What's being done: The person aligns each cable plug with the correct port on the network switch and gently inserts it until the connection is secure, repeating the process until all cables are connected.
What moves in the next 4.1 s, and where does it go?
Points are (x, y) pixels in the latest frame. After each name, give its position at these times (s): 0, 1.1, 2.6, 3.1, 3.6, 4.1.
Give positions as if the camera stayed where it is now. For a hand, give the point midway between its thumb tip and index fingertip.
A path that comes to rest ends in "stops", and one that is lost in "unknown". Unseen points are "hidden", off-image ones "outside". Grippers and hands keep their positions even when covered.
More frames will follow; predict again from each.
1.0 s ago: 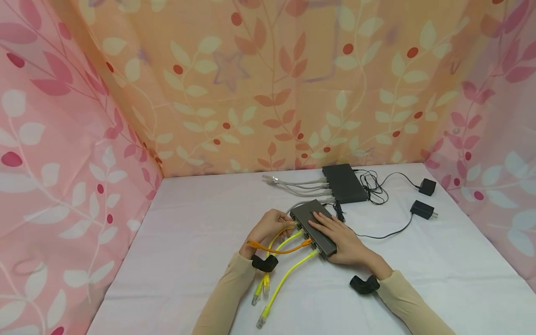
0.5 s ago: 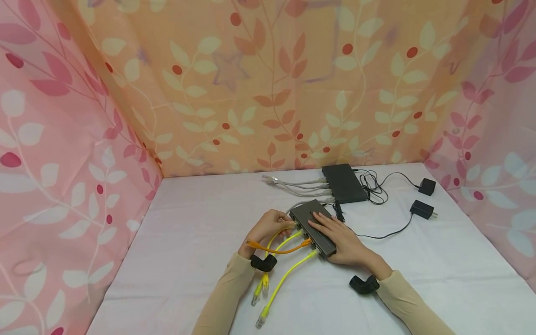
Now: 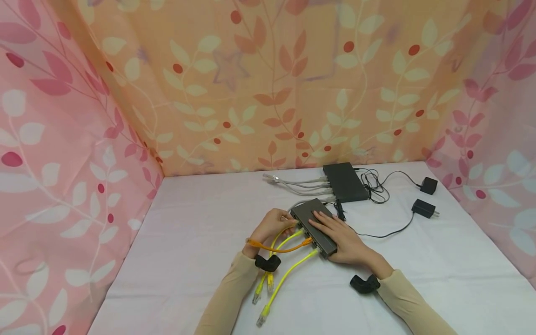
yellow ethernet cable: (274, 242) (271, 242) (291, 220) (288, 217) (288, 218) (273, 223)
left hand: (296, 225) (296, 215) (295, 215) (292, 214) (290, 219) (281, 216)
right hand: (318, 239) (318, 239) (317, 248) (309, 246) (306, 247) (311, 239)

